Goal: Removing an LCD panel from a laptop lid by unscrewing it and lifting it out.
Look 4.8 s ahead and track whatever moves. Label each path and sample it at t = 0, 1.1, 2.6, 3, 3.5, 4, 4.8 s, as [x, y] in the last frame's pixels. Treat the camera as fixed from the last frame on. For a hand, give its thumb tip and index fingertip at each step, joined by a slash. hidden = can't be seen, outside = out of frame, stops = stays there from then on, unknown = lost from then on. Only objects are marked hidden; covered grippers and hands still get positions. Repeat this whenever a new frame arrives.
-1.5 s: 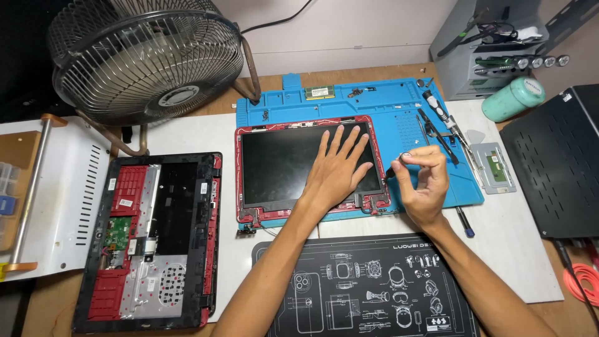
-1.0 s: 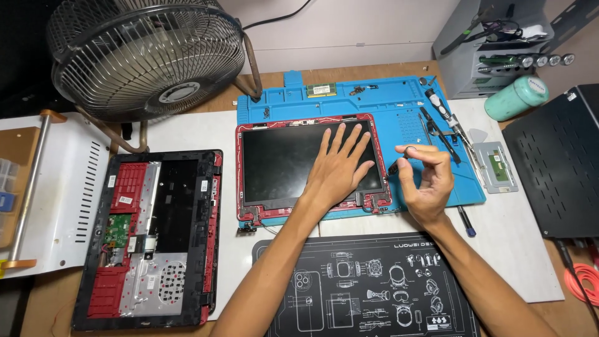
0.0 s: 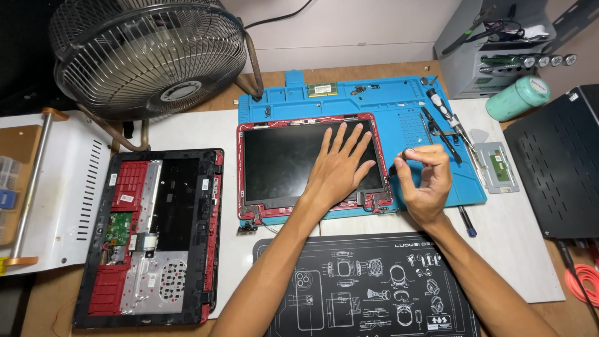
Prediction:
black precision screwdriver with silver cap: [397, 165] [395, 157] [395, 156] [394, 155] [398, 155] [396, 154] [407, 150]
right hand: [399, 158]/[410, 154] [386, 162]/[400, 145] [389, 161]/[401, 142] [387, 163]/[400, 141] [393, 161]/[403, 139] [391, 161]/[402, 140] [400, 157]/[421, 130]

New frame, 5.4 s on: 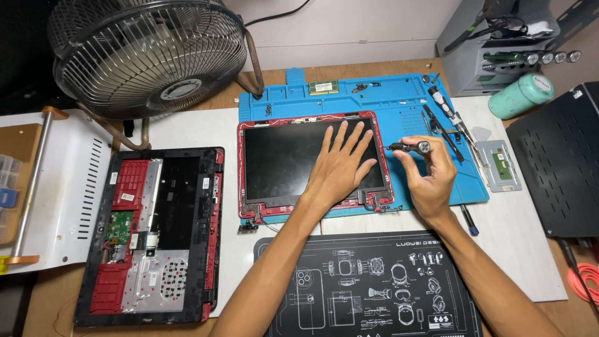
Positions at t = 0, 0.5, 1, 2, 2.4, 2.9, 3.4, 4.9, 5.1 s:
black precision screwdriver with silver cap: [406, 147] [416, 147] [416, 145] [414, 129] [408, 126] [408, 129] [405, 133] [411, 133] [407, 131]
right hand: [397, 149]/[406, 141] [405, 146]/[425, 148] [419, 145]/[419, 127] [411, 128]/[409, 118] [410, 128]/[405, 117] [411, 134]/[404, 119] [400, 129]/[398, 114] [403, 131]/[402, 125] [398, 130]/[399, 121]

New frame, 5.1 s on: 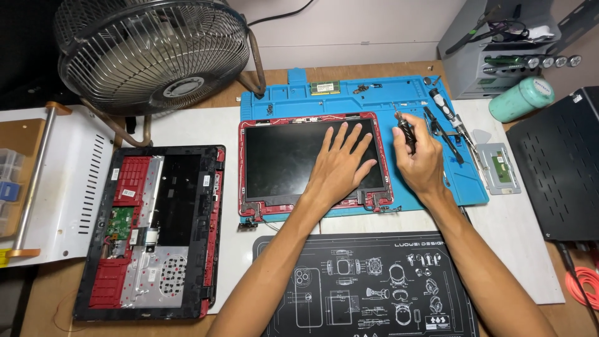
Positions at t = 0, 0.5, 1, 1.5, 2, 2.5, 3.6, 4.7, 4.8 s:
red laptop lid with LCD panel: [314, 164] [314, 164] [315, 164] [314, 154] [322, 160] [337, 227] [355, 234] [350, 231] [350, 231]
black precision screwdriver with silver cap: [407, 132] [406, 134] [403, 134] [412, 128] [437, 122] [418, 120] [404, 140] [410, 131] [409, 130]
left hand: [376, 162]/[370, 136] [290, 124]/[271, 111] [264, 127]/[239, 113] [243, 121]/[240, 109] [245, 109]/[243, 92] [320, 140]/[331, 126] [361, 161]/[365, 138] [359, 157]/[361, 140] [359, 156]/[361, 141]
right hand: [398, 131]/[400, 122] [397, 129]/[397, 131] [396, 131]/[394, 131] [405, 127]/[402, 129] [431, 118]/[420, 118] [413, 123]/[404, 121] [390, 135]/[396, 121] [398, 132]/[402, 117] [396, 132]/[400, 117]

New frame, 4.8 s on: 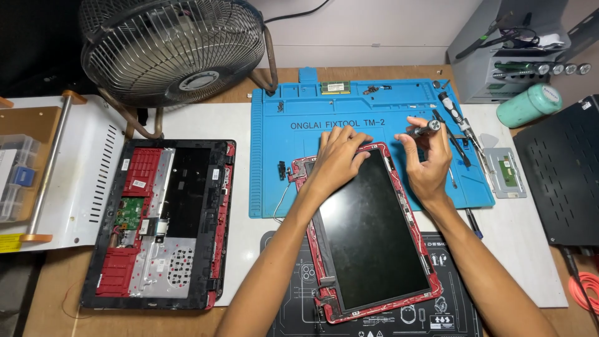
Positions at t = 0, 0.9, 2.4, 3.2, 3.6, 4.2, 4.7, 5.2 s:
black precision screwdriver with silver cap: [420, 130] [419, 131] [402, 128] [388, 123] stops
left hand: [368, 156]/[370, 141] [294, 166]/[293, 135] [369, 154]/[367, 142] [370, 154]/[368, 143] [369, 155]/[367, 143] [367, 155]/[367, 143] stops
right hand: [407, 132]/[411, 118] [405, 133]/[409, 121] [392, 134]/[419, 116] [376, 127]/[399, 105] [374, 133]/[401, 110] [380, 130]/[400, 105] stops

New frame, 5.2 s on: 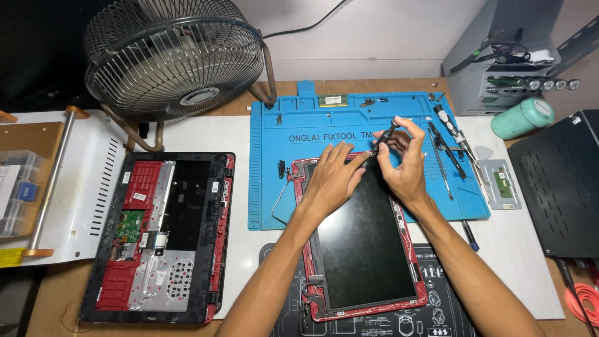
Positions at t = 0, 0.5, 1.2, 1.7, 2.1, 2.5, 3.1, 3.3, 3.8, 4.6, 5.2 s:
black precision screwdriver with silver cap: [385, 137] [383, 137] [381, 136] [381, 134] [411, 124] [431, 118] [433, 121] [424, 123] [437, 122] [364, 145] [303, 121]
left hand: [362, 171]/[366, 155] [362, 170]/[366, 154] [361, 172]/[366, 155] [361, 172]/[366, 155] [361, 172]/[367, 155] [362, 172]/[366, 156] [363, 172]/[367, 156] [362, 172]/[367, 156] [361, 172]/[367, 155] [365, 153]/[367, 131] [305, 117]/[313, 121]
right hand: [379, 144]/[396, 118] [378, 144]/[395, 118] [373, 143]/[392, 118] [374, 143]/[390, 115] [397, 133]/[424, 106] [421, 124]/[428, 113] [429, 125]/[428, 117] [421, 125]/[419, 119] [435, 126]/[435, 116] [366, 157]/[369, 140] [362, 157]/[364, 141]

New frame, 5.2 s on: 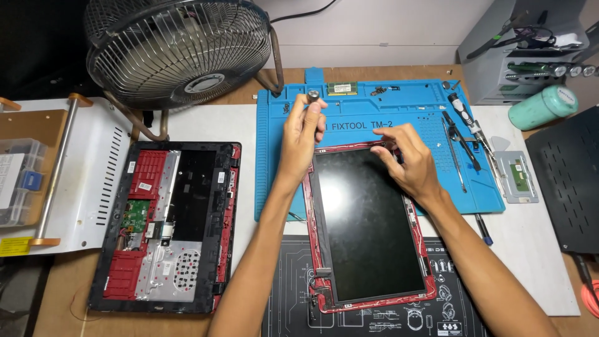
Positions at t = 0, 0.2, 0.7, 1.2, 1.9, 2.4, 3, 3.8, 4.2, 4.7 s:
black precision screwdriver with silver cap: [313, 109] [307, 109] [317, 117] [319, 122] [316, 125] [315, 127] [319, 128] [319, 125] [320, 131] [317, 125]
left hand: [315, 104]/[323, 108] [310, 107]/[322, 99] [329, 122]/[327, 117] [331, 128]/[330, 123] [327, 129]/[328, 125] [327, 133]/[330, 130] [339, 137]/[329, 131] [328, 139]/[330, 122] [333, 143]/[323, 137] [325, 139]/[330, 128]
right hand: [373, 147]/[376, 130] [372, 146]/[374, 131] [370, 147]/[370, 137] [368, 147]/[368, 139] stops

